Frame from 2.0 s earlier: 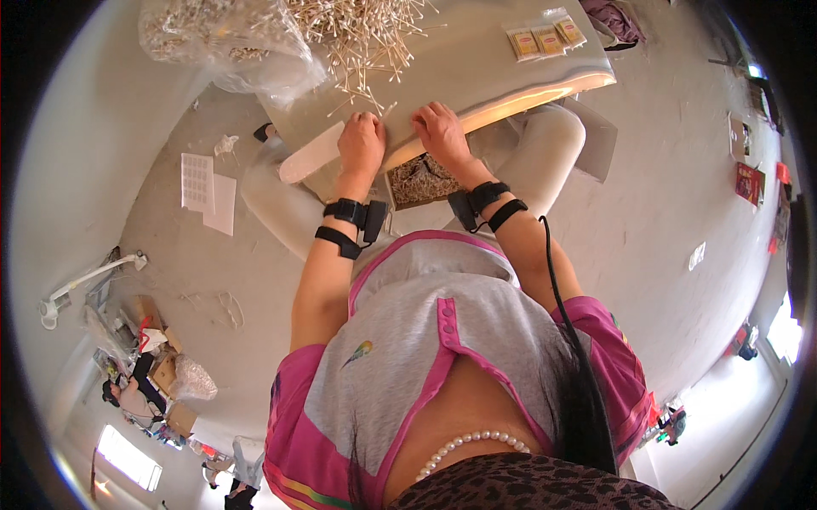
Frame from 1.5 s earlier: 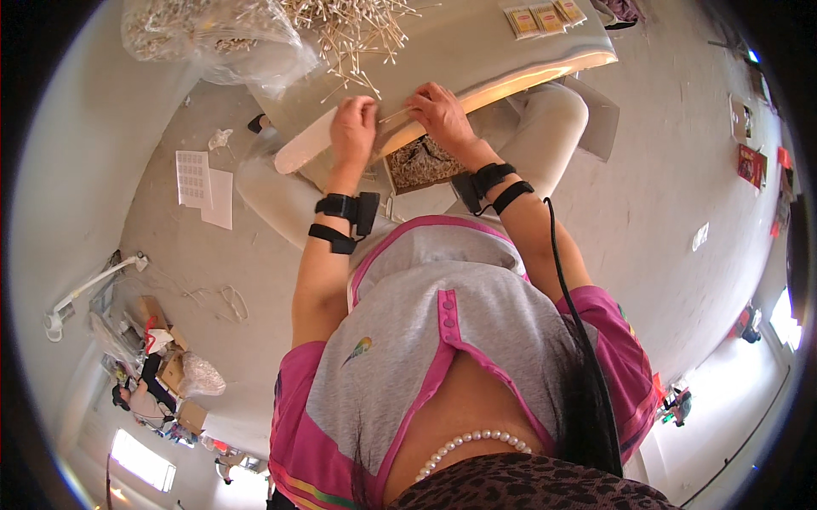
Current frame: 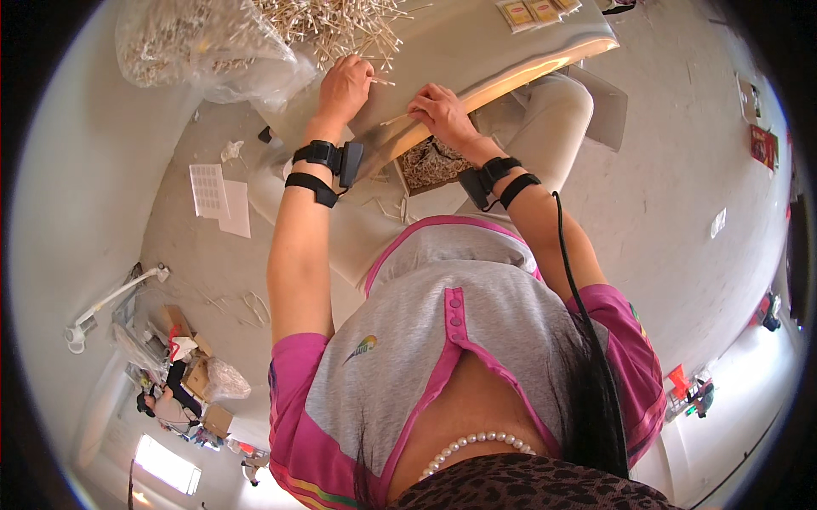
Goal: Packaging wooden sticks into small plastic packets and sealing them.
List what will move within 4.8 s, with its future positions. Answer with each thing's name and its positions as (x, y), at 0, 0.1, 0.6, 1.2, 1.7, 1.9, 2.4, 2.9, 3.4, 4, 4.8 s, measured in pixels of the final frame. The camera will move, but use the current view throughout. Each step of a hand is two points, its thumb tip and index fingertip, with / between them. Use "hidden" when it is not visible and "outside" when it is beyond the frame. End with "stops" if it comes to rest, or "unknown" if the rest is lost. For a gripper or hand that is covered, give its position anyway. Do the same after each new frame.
wooden cotton swab: (380, 80) (379, 78) (381, 71) (383, 103) (385, 114) hidden hidden hidden hidden hidden hidden
wooden cotton swab: hidden hidden hidden hidden hidden hidden (366, 85) (360, 101) hidden hidden hidden
left hand: (370, 76)/(370, 75) (372, 75)/(371, 73) (374, 71)/(370, 68) (389, 90)/(390, 87) (382, 110)/(381, 103) (386, 114)/(387, 108) (352, 92)/(342, 90) (359, 117)/(354, 116) (369, 78)/(367, 72) (380, 109)/(376, 107) (353, 95)/(347, 96)

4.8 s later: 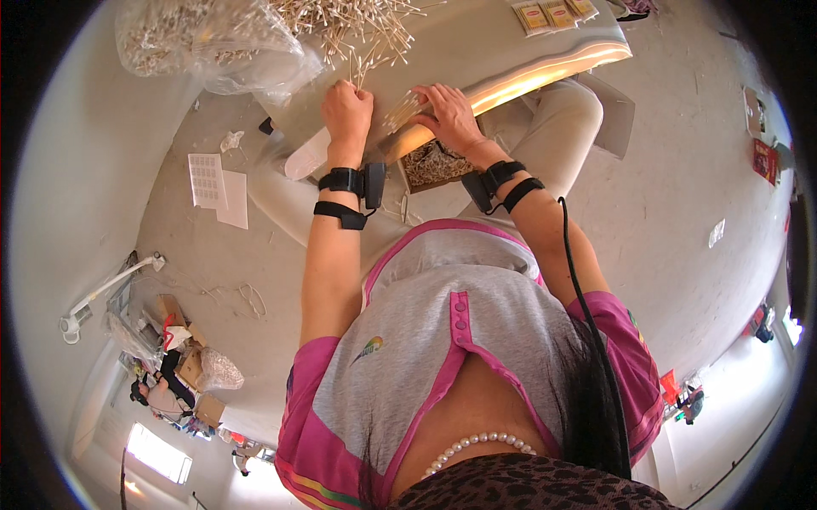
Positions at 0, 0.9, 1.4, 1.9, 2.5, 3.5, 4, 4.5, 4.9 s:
wooden cotton swab: (351, 69) (380, 96) (396, 87) (396, 90) hidden hidden hidden hidden hidden
wooden cotton swab: hidden hidden hidden hidden (349, 65) (362, 67) (382, 84) (400, 94) hidden
left hand: (359, 91)/(353, 92) (375, 96)/(368, 98) (391, 96)/(385, 97) (387, 107)/(380, 106) (348, 79)/(341, 80) (366, 88)/(365, 89) (375, 92)/(373, 90) (392, 107)/(386, 103) (381, 101)/(376, 100)

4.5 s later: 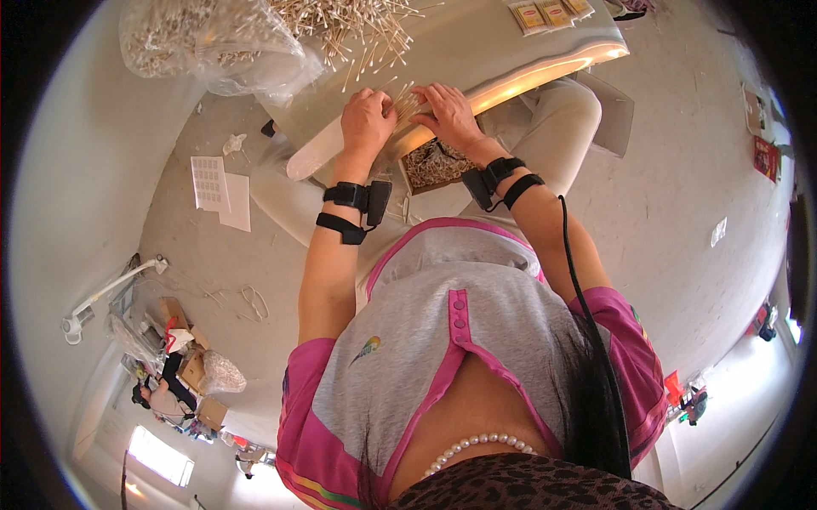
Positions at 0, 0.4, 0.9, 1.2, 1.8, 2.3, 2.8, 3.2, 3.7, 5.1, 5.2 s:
left hand: (392, 107)/(387, 103) (381, 102)/(377, 100) (394, 107)/(392, 102) (386, 102)/(385, 96) (389, 111)/(382, 92) (431, 124)/(393, 94) (414, 125)/(398, 87) (405, 122)/(363, 92) (408, 119)/(367, 93) (405, 121)/(372, 93) (407, 119)/(376, 92)
right hand: (411, 119)/(414, 91) (412, 118)/(414, 88) (411, 119)/(414, 89) (411, 119)/(413, 89) (412, 120)/(414, 88) (428, 106)/(425, 84) (434, 101)/(431, 78) (418, 111)/(425, 73) unknown

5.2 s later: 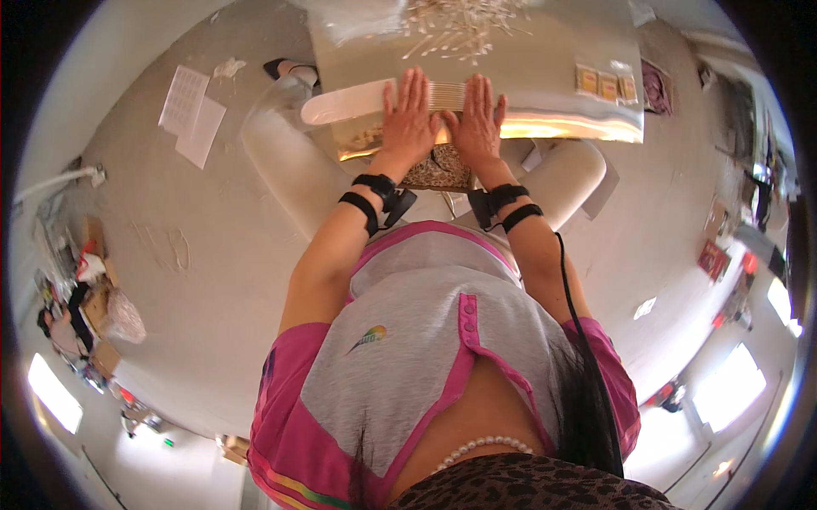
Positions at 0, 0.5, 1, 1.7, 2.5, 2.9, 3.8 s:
yellow label card: hidden (318, 30) (318, 30) (318, 30) (318, 30) (325, 27) (271, 38)
left hand: (436, 115)/(422, 77) (461, 116)/(445, 78) (430, 105)/(415, 70) (283, 69)/(280, 62) (312, 52)/(310, 51) (335, 36)/(331, 29) (279, 43)/(276, 43)
right hand: (442, 112)/(470, 80) (471, 112)/(494, 81) (479, 114)/(503, 85) (466, 120)/(490, 95) unknown

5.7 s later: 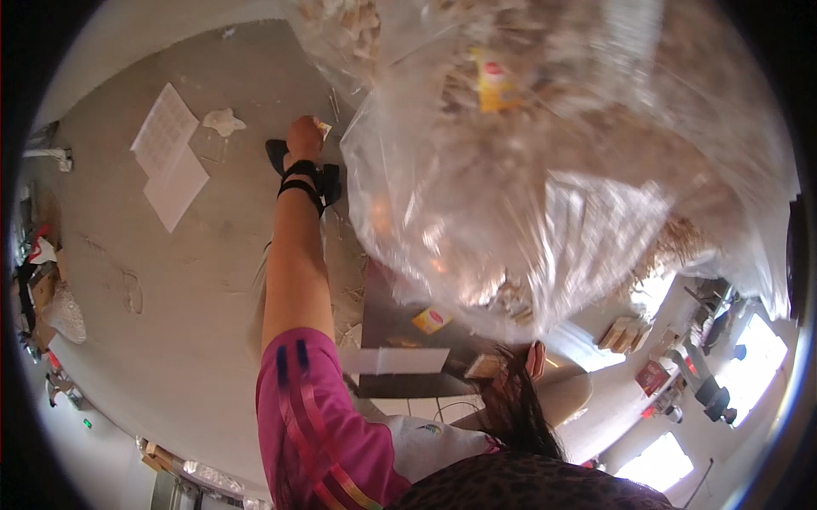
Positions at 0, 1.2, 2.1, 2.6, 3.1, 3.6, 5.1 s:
yellow label card: (323, 129) (447, 340) stops
left hand: (318, 120)/(311, 120) (441, 318)/(440, 291) (459, 342)/(462, 311) (455, 361)/(452, 333) (453, 368)/(451, 338) (455, 370)/(455, 343) (442, 270)/(443, 264)
right hand: (503, 368)/(532, 347) (484, 340)/(521, 323) (466, 345)/(509, 318) (490, 344)/(513, 328) (493, 329)/(492, 325) (493, 320)/(493, 316) (466, 378)/(476, 375)

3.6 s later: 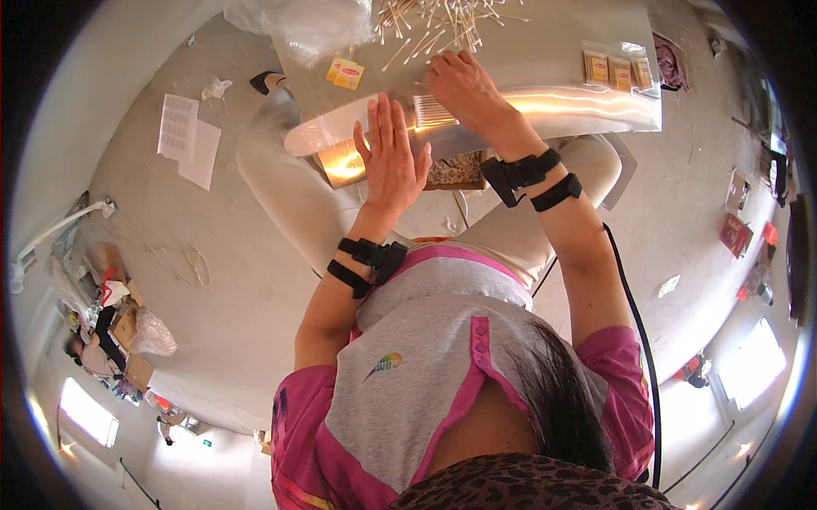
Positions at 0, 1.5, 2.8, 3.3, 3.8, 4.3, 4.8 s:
left hand: (427, 145)/(394, 103) (368, 63)/(364, 56) (427, 132)/(416, 87) stops
right hand: (437, 84)/(436, 81) (454, 161)/(460, 153) (445, 144)/(446, 123) (445, 145)/(446, 121) (443, 144)/(446, 120) (441, 143)/(448, 116) (438, 141)/(447, 112)

